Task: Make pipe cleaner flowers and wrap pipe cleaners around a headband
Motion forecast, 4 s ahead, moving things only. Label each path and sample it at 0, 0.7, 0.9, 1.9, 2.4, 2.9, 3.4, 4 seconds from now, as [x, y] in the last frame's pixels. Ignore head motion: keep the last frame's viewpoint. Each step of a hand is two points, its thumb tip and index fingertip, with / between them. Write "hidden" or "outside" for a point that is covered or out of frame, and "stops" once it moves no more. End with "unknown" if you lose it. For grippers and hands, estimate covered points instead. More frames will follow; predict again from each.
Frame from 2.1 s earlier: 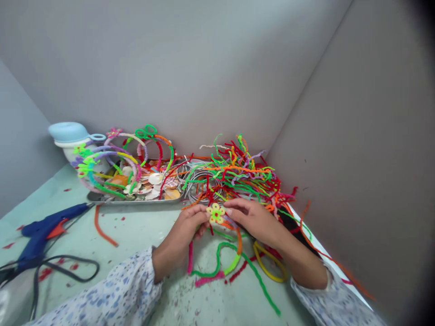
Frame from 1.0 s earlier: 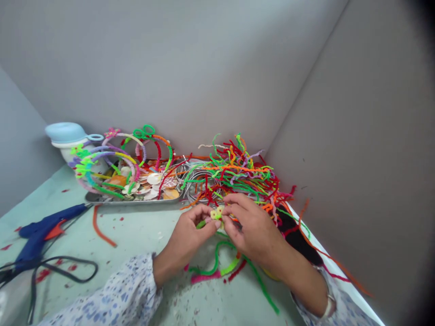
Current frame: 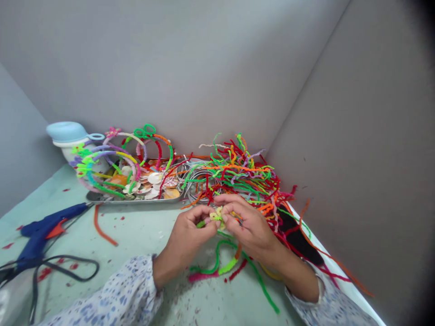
left hand: [218, 222]/[220, 220] [218, 218]/[218, 216] [217, 215]/[215, 210] [204, 202]/[210, 208] [209, 206]/[211, 210] [212, 208]/[212, 214] [212, 207]/[212, 215] [214, 209]/[214, 218]
right hand: [226, 217]/[219, 220] [225, 211]/[220, 215] [234, 200]/[229, 195] [226, 212]/[224, 211] [223, 217]/[219, 215] [222, 207]/[217, 212] [223, 208]/[218, 212] [224, 213]/[222, 217]

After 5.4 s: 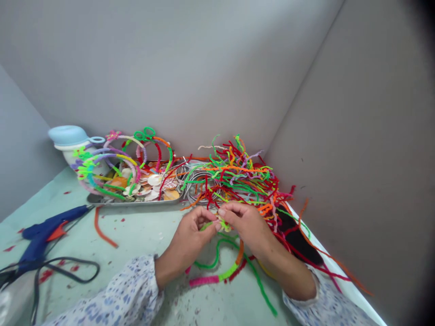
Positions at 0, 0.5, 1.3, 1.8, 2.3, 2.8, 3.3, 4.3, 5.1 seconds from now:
multicolored headband with yellow flower: [223, 224] [219, 216] [209, 202] [215, 166] [125, 133] [167, 151] [191, 174] [116, 139] [109, 144]
long green pipe cleaner: [235, 245] [235, 245] [235, 245] [202, 250] [88, 162] [185, 214] [194, 229] [204, 235] [203, 219]
left hand: [222, 223]/[217, 223] [215, 215]/[213, 212] [199, 198]/[203, 202] [211, 222]/[212, 222] [210, 231]/[214, 230] [199, 213]/[194, 199] [206, 220]/[209, 205] [222, 255]/[221, 252] [219, 255]/[227, 247]
right hand: [221, 211]/[218, 219] [227, 205]/[225, 209] [229, 213]/[227, 217] [237, 178]/[233, 184] [147, 136]/[146, 139] [189, 151]/[190, 159] [209, 175]/[211, 181] [135, 137]/[136, 141] [132, 142]/[128, 147]

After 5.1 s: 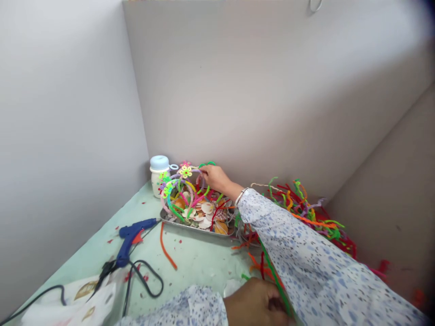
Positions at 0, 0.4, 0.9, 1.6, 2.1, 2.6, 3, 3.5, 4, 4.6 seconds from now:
long green pipe cleaner: [275, 274] [280, 286] [281, 286] [279, 281] [291, 292] [305, 274] [322, 270] [337, 269] [361, 269] [429, 255]
left hand: outside/[298, 323] outside/[302, 322] outside/[304, 319] outside/[293, 321] [304, 319]/[300, 324] [302, 319]/[296, 323] [301, 307]/[293, 300] [297, 298]/[296, 304] [296, 298]/[295, 314] [303, 314]/[295, 318]
right hand: [203, 174]/[198, 176] [201, 170]/[197, 171] [202, 173]/[198, 169] [220, 182]/[216, 176] [294, 276]/[285, 273] [303, 285]/[299, 292] [313, 277]/[307, 280] [319, 274]/[312, 279] [340, 270]/[334, 275] [395, 256]/[388, 258]

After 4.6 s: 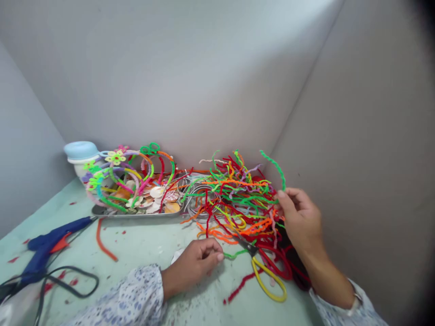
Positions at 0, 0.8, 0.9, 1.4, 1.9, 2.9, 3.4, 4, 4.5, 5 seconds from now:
long green pipe cleaner: [283, 184] [227, 220] stops
bare silver metal headband: hidden hidden hidden hidden hidden hidden [180, 180] [180, 174] [183, 160] [186, 141]
right hand: [280, 193]/[278, 196] [244, 209]/[239, 205] [224, 203]/[219, 203] [203, 186]/[202, 189] [208, 184]/[208, 185] [173, 184]/[172, 177] [179, 178]/[177, 180] [185, 171]/[179, 172] [186, 161]/[178, 162] [188, 144]/[174, 146]

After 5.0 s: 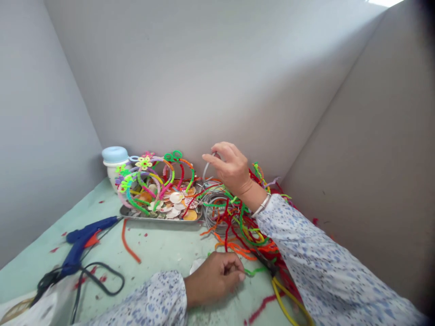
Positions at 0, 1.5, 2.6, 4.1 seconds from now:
bare silver metal headband: [215, 154] [231, 269] [225, 271] [226, 272]
long orange pipe cleaner: [234, 246] [234, 246] [233, 246] [238, 224]
left hand: [243, 278]/[243, 281] [218, 227]/[220, 238] [211, 233]/[210, 233] [218, 211]/[216, 209]
right hand: [217, 157]/[203, 158] [240, 268]/[227, 266] [240, 277]/[228, 267] [239, 273]/[233, 251]

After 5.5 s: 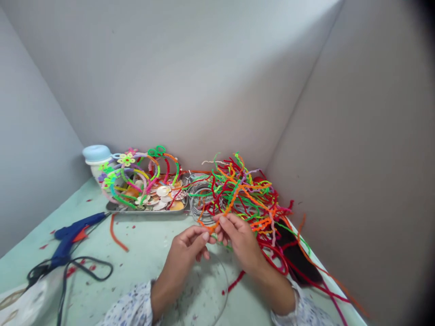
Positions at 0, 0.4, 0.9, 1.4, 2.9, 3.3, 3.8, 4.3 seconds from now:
left hand: [210, 232]/[211, 236] [211, 238]/[212, 248] [214, 248]/[211, 265] [209, 252]/[204, 265] [214, 248]/[216, 254] [214, 248]/[212, 254] [212, 246]/[213, 252] [210, 245]/[210, 256]
right hand: [221, 217]/[214, 220] [220, 222]/[214, 228] [220, 225]/[219, 235] [220, 227]/[223, 239] [216, 231]/[219, 241] [218, 229]/[224, 242] [219, 227]/[225, 241] [214, 236]/[208, 235]

